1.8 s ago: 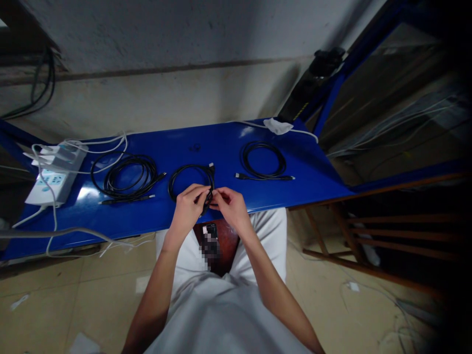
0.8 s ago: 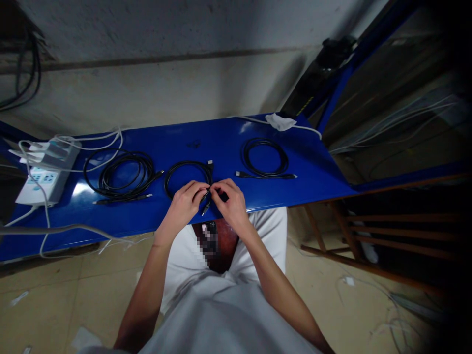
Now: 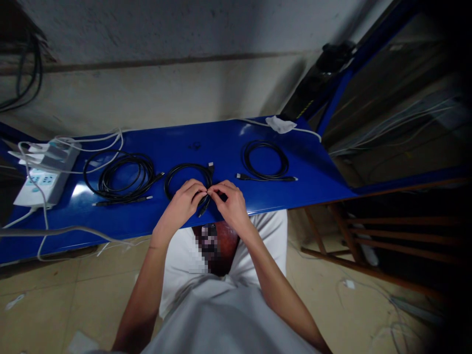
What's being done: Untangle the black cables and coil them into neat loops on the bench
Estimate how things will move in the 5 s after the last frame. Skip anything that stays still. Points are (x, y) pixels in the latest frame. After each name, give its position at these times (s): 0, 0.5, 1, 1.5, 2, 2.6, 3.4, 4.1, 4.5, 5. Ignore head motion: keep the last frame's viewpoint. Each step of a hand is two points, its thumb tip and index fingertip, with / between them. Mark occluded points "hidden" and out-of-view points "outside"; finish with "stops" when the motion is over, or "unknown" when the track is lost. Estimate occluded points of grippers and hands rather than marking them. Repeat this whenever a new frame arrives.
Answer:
coiled black cable: (187, 183) (186, 183) (186, 182) (187, 182) (186, 183) (188, 183) (202, 182) (199, 187) (120, 176) (125, 181)
left hand: (206, 192)/(208, 194) (203, 193)/(205, 194) (205, 191)/(204, 195) (206, 192)/(205, 195) (207, 191)/(205, 191) (206, 192)/(205, 195) (203, 205)/(204, 209) (193, 211)/(198, 209) (116, 196)/(122, 195) (150, 229)/(151, 225)
right hand: (211, 191)/(208, 193) (209, 191)/(206, 192) (209, 190)/(206, 193) (210, 189)/(208, 193) (211, 189)/(207, 193) (216, 197)/(204, 191) (205, 209)/(206, 207) (201, 207)/(206, 208) (123, 194)/(132, 192) (230, 181)/(227, 167)

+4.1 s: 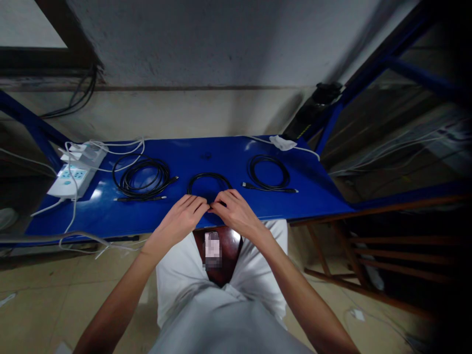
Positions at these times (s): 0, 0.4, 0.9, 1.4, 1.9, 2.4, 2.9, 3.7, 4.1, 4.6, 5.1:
coiled black cable: (209, 191) (141, 176) (144, 181) stops
coiled black cable: (268, 173) (268, 173) (268, 173) (269, 175) (271, 175) (239, 182) (229, 181) (229, 181) (228, 170) (218, 158) (220, 159)
small black twist tie: (206, 155) (206, 155) (206, 155) (206, 155) (206, 155) (206, 155) (206, 154) (244, 187) (243, 174) (233, 145) (222, 154)
left hand: (202, 212)/(207, 210) (138, 192)/(142, 192) (164, 224)/(166, 219) (220, 239)/(215, 231) (218, 242)/(215, 231) (215, 243)/(213, 228) (215, 237)/(216, 231) (224, 221)/(230, 219) (233, 188)/(229, 184) (231, 167)/(227, 157) (226, 155)/(222, 156)
right hand: (210, 208)/(214, 210) (142, 192)/(149, 191) (237, 188)/(235, 176) (261, 190)/(260, 186) (262, 190)/(260, 186) (229, 199)/(229, 195) (204, 159)/(204, 152) (245, 182)/(243, 184) (245, 173)/(242, 174) (233, 145)/(230, 145) (222, 156)/(221, 154)

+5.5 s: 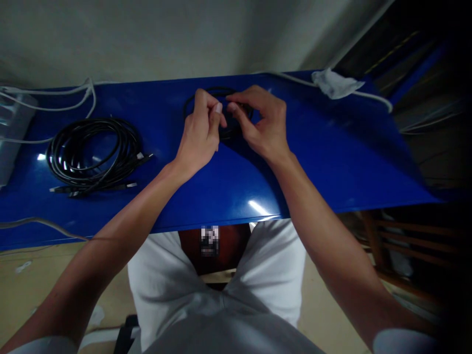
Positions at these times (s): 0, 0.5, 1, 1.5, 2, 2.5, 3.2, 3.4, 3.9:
coiled black cable: (220, 114) (211, 114) (207, 112) (213, 108) (212, 108) (213, 108) (214, 109) (214, 108) (216, 103)
left hand: (224, 100)/(221, 109) (228, 105)/(225, 111) (224, 116)/(226, 117) (225, 115)/(224, 117) (223, 108)/(223, 113) (221, 106)/(219, 111) (220, 107)/(220, 109) (223, 108)/(222, 107) (229, 113)/(226, 110)
right hand: (229, 106)/(224, 102) (240, 96)/(234, 94) (220, 106)/(218, 108) (228, 104)/(220, 104) (228, 104)/(221, 103) (232, 92)/(237, 105) (224, 107)/(227, 110) (226, 107)/(229, 112) (234, 109)/(237, 110)

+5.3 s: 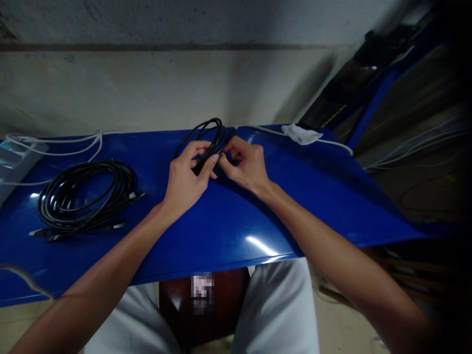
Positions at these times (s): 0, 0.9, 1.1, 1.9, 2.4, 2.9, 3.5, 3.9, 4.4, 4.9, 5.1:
coiled black cable: (203, 146) (202, 143) (200, 141) (198, 140) (196, 138) (197, 139) (198, 138) (199, 138) (203, 141) (209, 143) (207, 144)
left hand: (220, 155)/(213, 147) (220, 155)/(214, 148) (219, 152)/(213, 148) (216, 159)/(210, 144) (217, 155)/(206, 141) (220, 149)/(217, 138) (216, 147)/(209, 152) (214, 144)/(207, 152) (215, 144)/(208, 151) (217, 149)/(212, 154) (216, 149)/(211, 153)
right hand: (219, 154)/(224, 158) (216, 156)/(226, 159) (218, 155)/(225, 159) (217, 157)/(223, 160) (215, 150)/(222, 154) (216, 153)/(223, 154) (215, 154)/(220, 158) (212, 159)/(222, 165) (213, 165)/(222, 164) (207, 159)/(234, 162) (207, 159)/(231, 162)

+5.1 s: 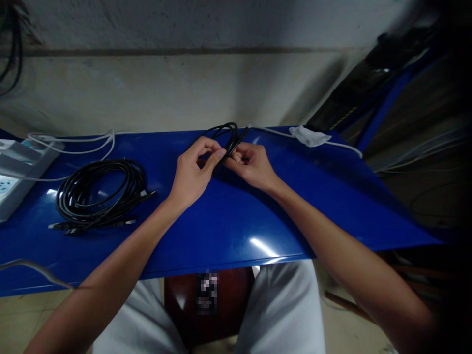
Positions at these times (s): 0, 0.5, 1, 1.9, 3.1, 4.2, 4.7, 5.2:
coiled black cable: (218, 145) (214, 154) (216, 156) (212, 164) stops
left hand: (226, 149)/(221, 154) (227, 158)/(223, 161) (231, 158)/(223, 161) (228, 177)/(225, 175) (224, 175)/(224, 175) (226, 180)/(223, 177) (226, 179)/(221, 177) (221, 180)/(222, 175)
right hand: (217, 159)/(240, 163) (228, 168)/(245, 173) (238, 170)/(244, 175) (227, 177)/(230, 180) (231, 177)/(229, 179) (228, 180)/(229, 184) stops

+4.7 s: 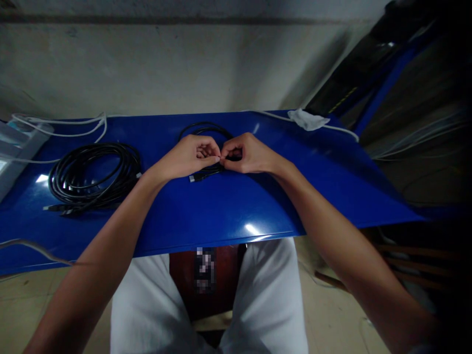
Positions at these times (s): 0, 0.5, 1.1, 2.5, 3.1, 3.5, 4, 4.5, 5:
coiled black cable: (206, 148) (207, 147) (208, 148) (213, 168) (213, 172) stops
left hand: (222, 160)/(218, 159) (218, 162)/(219, 157) (218, 167)/(221, 164) (221, 151)/(221, 149) (209, 147)/(213, 142) (209, 150)/(210, 144) (206, 149)/(208, 138) (210, 147)/(212, 140) (214, 142)/(213, 137)
right hand: (224, 163)/(224, 166) (224, 163)/(223, 166) (224, 165)/(224, 169) (223, 127)/(226, 121) (217, 131)/(222, 132) (208, 134)/(210, 134) (209, 141)/(210, 144) stops

